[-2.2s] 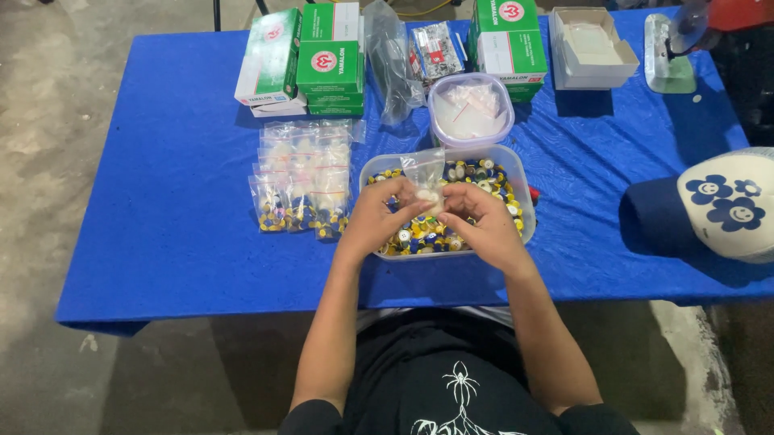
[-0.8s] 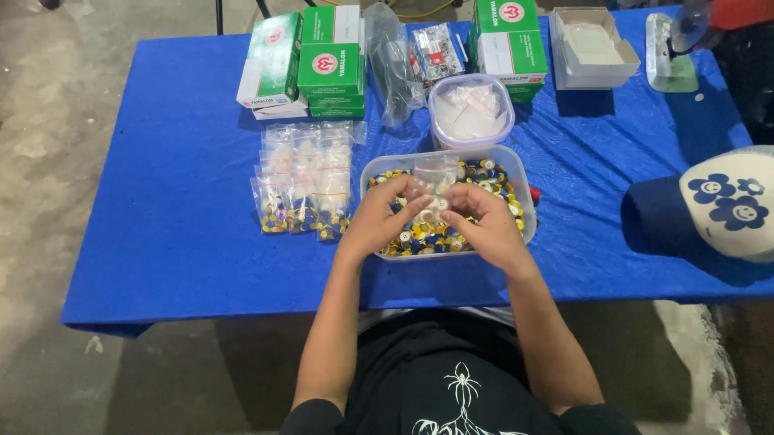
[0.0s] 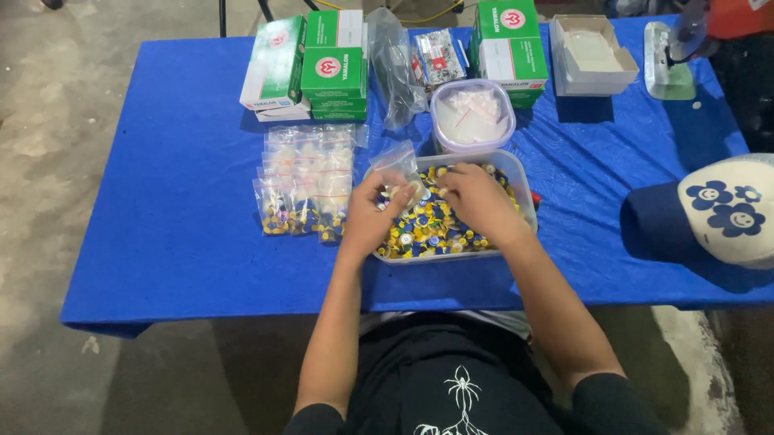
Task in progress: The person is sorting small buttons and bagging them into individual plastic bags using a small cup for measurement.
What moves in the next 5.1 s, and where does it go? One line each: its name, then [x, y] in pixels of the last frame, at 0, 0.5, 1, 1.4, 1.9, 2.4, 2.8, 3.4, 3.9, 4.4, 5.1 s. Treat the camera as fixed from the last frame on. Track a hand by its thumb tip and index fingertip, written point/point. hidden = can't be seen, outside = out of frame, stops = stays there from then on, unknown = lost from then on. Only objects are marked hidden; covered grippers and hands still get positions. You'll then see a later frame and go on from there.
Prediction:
small clear zip bag with white buttons: [398, 173] [399, 172] [401, 171] [410, 191] [414, 196] [418, 202] [417, 201] [412, 218] [429, 204] [438, 207] [436, 200]
left hand: [414, 189]/[406, 180] [415, 189]/[407, 181] [414, 187]/[404, 178] [407, 203]/[401, 203] [436, 208]/[424, 175] [444, 223]/[434, 181] [443, 221]/[422, 199] [436, 218]/[402, 223] [450, 226]/[423, 202] [447, 221]/[423, 216] [439, 219]/[418, 221]
right hand: [448, 193]/[444, 190] [445, 196]/[450, 194] [428, 202]/[429, 194] [434, 181]/[431, 185] [452, 164]/[453, 160] [436, 187]/[431, 189] [445, 192]/[427, 179] [435, 227]/[421, 202] [433, 226]/[428, 219] [444, 217]/[434, 203] [439, 226]/[443, 220]

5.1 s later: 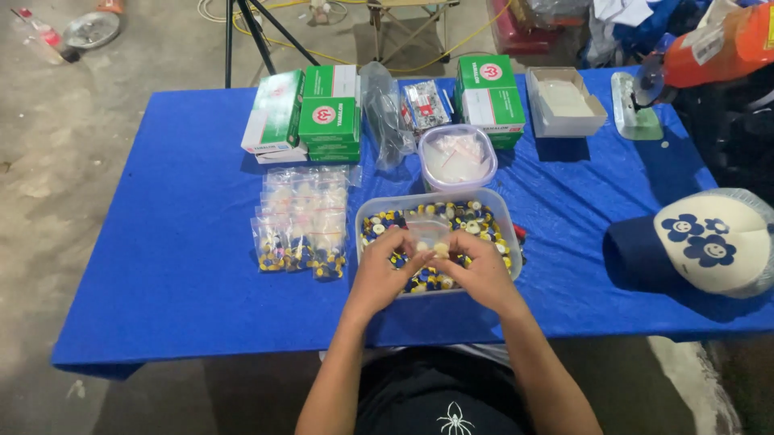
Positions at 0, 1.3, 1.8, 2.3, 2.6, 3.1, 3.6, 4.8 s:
small clear zip bag with white buttons: [428, 237] [410, 233] stops
left hand: [432, 255]/[412, 257] [424, 244]/[411, 229] [419, 235]/[413, 234] [423, 242]/[401, 248] [422, 242]/[404, 245] [421, 241]/[405, 243] [421, 244]/[406, 246] [423, 236]/[406, 212]
right hand: [432, 261]/[436, 255] [475, 211]/[466, 199] [452, 234]/[445, 220] [452, 228]/[432, 222] [454, 219]/[440, 219] [437, 238]/[429, 229] [463, 230]/[452, 226] [452, 231]/[445, 222]

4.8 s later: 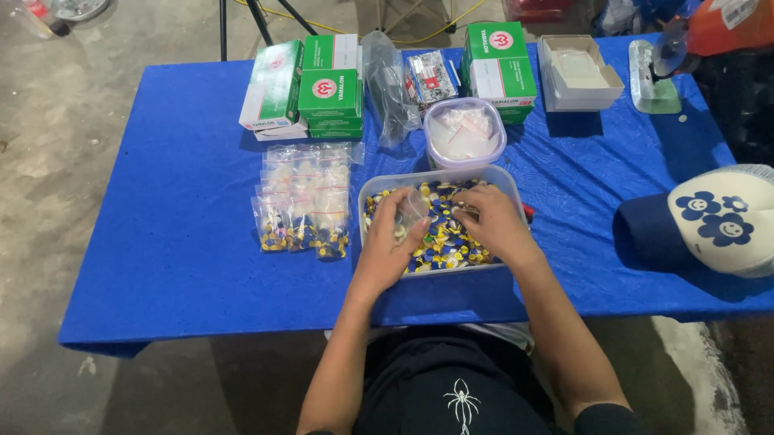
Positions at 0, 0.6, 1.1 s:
left hand: [430, 216]/[411, 190] [444, 235]/[426, 206] [443, 239]/[426, 205]
right hand: [458, 211]/[451, 201] [469, 189]/[463, 183] [428, 225]/[422, 214]

